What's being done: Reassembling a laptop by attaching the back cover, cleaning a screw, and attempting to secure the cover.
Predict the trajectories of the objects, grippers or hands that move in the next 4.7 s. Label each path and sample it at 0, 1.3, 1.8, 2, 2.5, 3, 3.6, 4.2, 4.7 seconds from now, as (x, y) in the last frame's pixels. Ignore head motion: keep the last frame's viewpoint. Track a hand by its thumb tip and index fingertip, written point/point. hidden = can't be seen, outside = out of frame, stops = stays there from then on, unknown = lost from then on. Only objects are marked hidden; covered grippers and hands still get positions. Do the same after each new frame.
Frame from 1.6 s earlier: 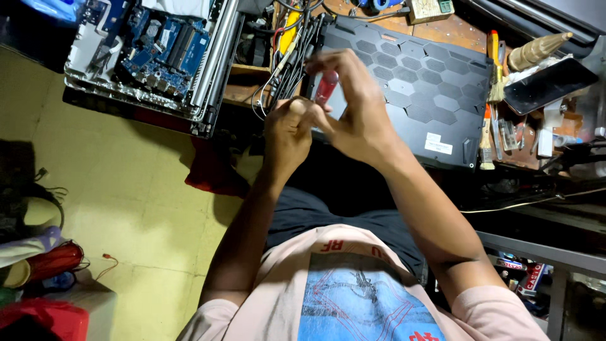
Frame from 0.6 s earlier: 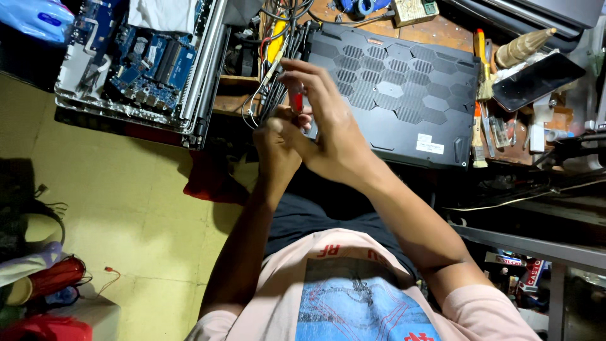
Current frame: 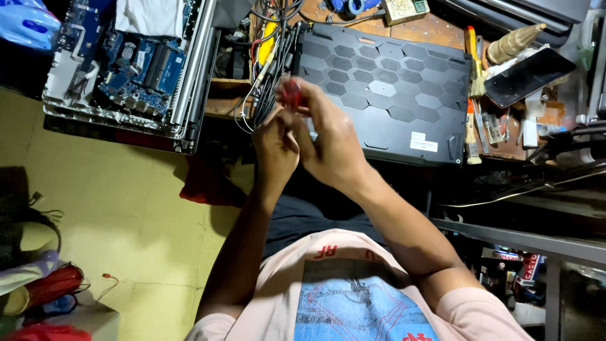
red-handled screwdriver: (293, 102) (407, 90) (407, 94) (413, 99) (415, 102) (417, 105) (468, 73) (436, 70) (406, 63)
left hand: (293, 123)/(297, 127) (345, 109)/(338, 94) (339, 96)/(342, 101) (332, 88)/(338, 95) (332, 86)/(338, 97) (333, 87)/(337, 98) (343, 104)/(338, 84) (345, 106)/(342, 90) (386, 84)/(379, 81)
right hand: (288, 112)/(283, 83) (366, 94)/(365, 94) (364, 98)/(362, 97) (371, 95)/(369, 94) (378, 94)/(376, 94) (377, 95)/(376, 95) (415, 68)/(412, 76) (397, 74)/(398, 79) (383, 71)/(392, 80)

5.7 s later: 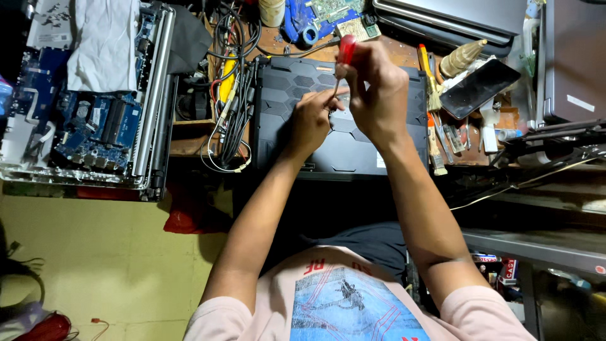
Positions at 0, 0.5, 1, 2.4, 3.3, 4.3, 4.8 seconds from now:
red-handled screwdriver: (341, 70) (348, 76) (363, 87) (440, 139) (444, 141) (507, 134) (480, 126)
left hand: (324, 113)/(348, 89) (333, 102)/(330, 111) (329, 111)/(348, 104) (367, 128)/(369, 134) (369, 134)/(370, 135) (370, 130)/(372, 124) (369, 130)/(370, 124)
right hand: (343, 60)/(348, 57) (338, 67)/(336, 49) (350, 73)/(358, 75) (401, 131)/(397, 134) (409, 131)/(405, 134) (472, 128)/(462, 136) (445, 126)/(453, 138)

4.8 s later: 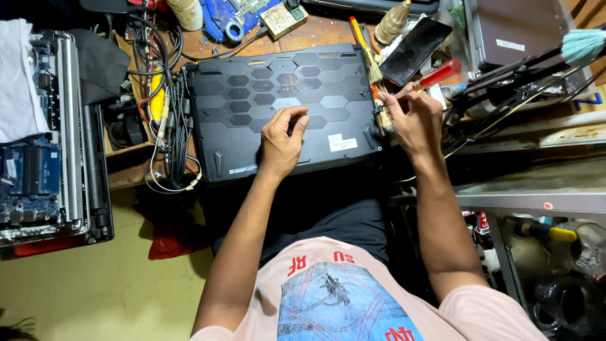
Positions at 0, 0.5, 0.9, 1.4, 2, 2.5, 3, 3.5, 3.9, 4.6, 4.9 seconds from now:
red-handled screwdriver: (415, 87) (416, 77) (410, 79) (417, 77) (415, 72) (406, 71) (408, 73) (412, 72) (413, 81) (367, 112) (369, 112)
left hand: (307, 116)/(307, 109) (305, 116)/(307, 111) (307, 115)/(308, 110) (305, 117)/(307, 111) (306, 116)/(308, 111) (305, 117)/(307, 112) (305, 117)/(307, 111) (305, 118)/(307, 114) (314, 126)/(308, 114) (300, 118)/(302, 123) (277, 111)/(284, 114)
right hand: (382, 94)/(393, 104) (387, 83)/(385, 90) (383, 87)/(392, 90) (410, 69)/(486, 40) (419, 55)/(449, 36) (420, 55)/(434, 45) (401, 53)/(436, 50) (411, 53)/(443, 39) (418, 65)/(475, 55) (356, 106)/(362, 107) (354, 107)/(361, 108)

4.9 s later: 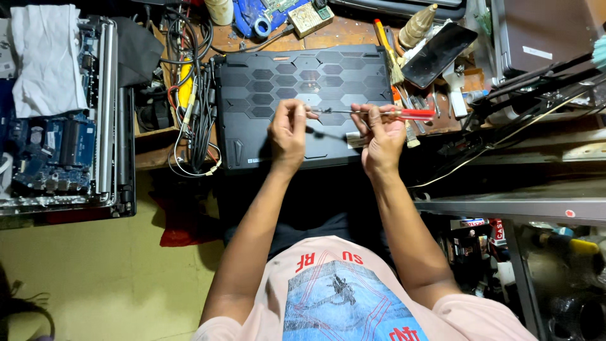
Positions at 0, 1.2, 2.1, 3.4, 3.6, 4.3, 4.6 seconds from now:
red-handled screwdriver: (388, 113) (388, 114) (380, 119) (394, 124) (392, 125) (388, 127) (359, 104)
left hand: (300, 105)/(306, 109) (319, 112)/(319, 114) (313, 109)/(315, 118) (305, 104)/(313, 119) (304, 105)/(312, 118) (304, 104)/(311, 115) (252, 111)/(256, 102)
right hand: (374, 106)/(381, 109) (376, 109)/(380, 110) (363, 112)/(372, 114) (375, 114)/(387, 119) (373, 115)/(386, 119) (367, 116)/(379, 120) (340, 99)/(351, 99)

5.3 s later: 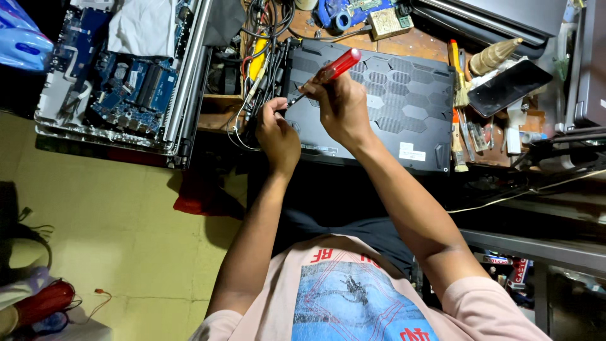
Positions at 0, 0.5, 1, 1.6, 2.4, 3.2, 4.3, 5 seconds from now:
red-handled screwdriver: (318, 80) (295, 71) (307, 58) (294, 55) (296, 59) (278, 58) (471, 119) (473, 126)
left hand: (276, 116)/(284, 101) (288, 105)/(283, 96) (287, 91)/(290, 82) (281, 88)/(287, 80) (291, 85)/(298, 85) (264, 80)/(282, 89) (408, 106)/(411, 97) (401, 100)/(404, 107)
right hand: (308, 82)/(317, 84) (280, 83)/(298, 87) (295, 55)/(293, 24) (279, 61)/(303, 59) (269, 52)/(302, 62) (276, 64)/(279, 56) (440, 111)/(440, 110) (448, 114)/(449, 114)

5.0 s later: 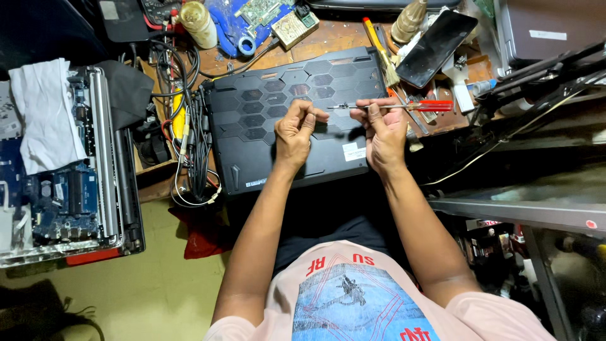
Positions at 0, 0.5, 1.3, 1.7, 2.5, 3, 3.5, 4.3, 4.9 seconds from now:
red-handled screwdriver: (402, 106) (401, 105) (456, 85) (442, 71) (425, 65) (408, 55) (416, 53) (421, 67) (414, 47)
left hand: (314, 111)/(319, 117) (317, 110)/(322, 116) (335, 116)/(324, 96) (334, 118)/(328, 97) stops
right hand: (373, 103)/(375, 101) (368, 105)/(370, 104) (419, 78)/(413, 79) (412, 78)/(409, 82) (401, 74)/(392, 66) (394, 69)/(389, 57) (404, 61)/(461, 13) (415, 44)/(445, 47) (417, 33)/(428, 32)

